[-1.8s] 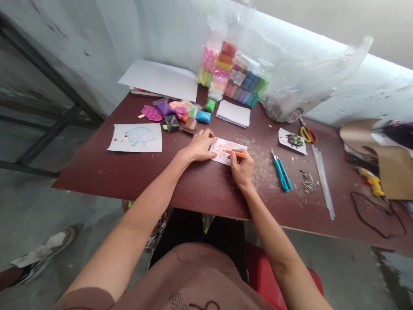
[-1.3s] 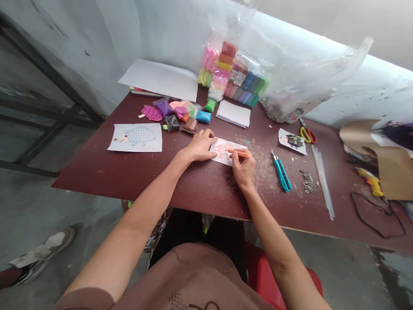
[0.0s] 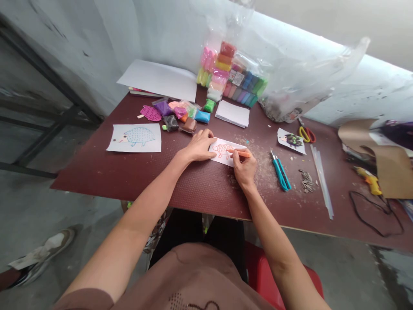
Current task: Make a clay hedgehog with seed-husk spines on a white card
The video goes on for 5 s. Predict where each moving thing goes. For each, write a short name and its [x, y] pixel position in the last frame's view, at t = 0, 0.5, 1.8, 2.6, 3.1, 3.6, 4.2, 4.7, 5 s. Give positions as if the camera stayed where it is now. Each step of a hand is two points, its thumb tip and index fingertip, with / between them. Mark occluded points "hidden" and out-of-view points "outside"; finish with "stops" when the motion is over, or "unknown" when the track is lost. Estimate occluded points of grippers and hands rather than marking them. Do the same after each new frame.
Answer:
orange marker pen: [238, 152] [239, 153] [244, 153] stops
right hand: [234, 151]/[229, 153] [235, 151]/[230, 153] [241, 151]/[236, 154] stops

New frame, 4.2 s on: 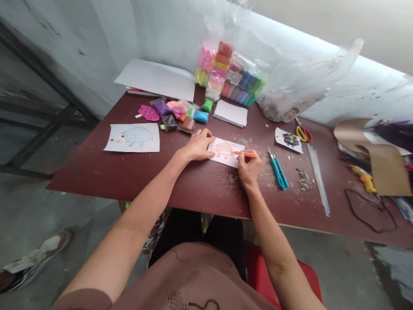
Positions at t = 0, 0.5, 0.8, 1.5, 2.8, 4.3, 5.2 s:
orange marker pen: [245, 153] [244, 154] [242, 153] [232, 154] [235, 154] [240, 154] [239, 155]
right hand: [241, 152]/[236, 154] [241, 152]/[236, 155] [239, 151]/[235, 155] [226, 153]/[223, 154] [230, 153]/[226, 156] [235, 152]/[231, 154] [234, 152]/[230, 156]

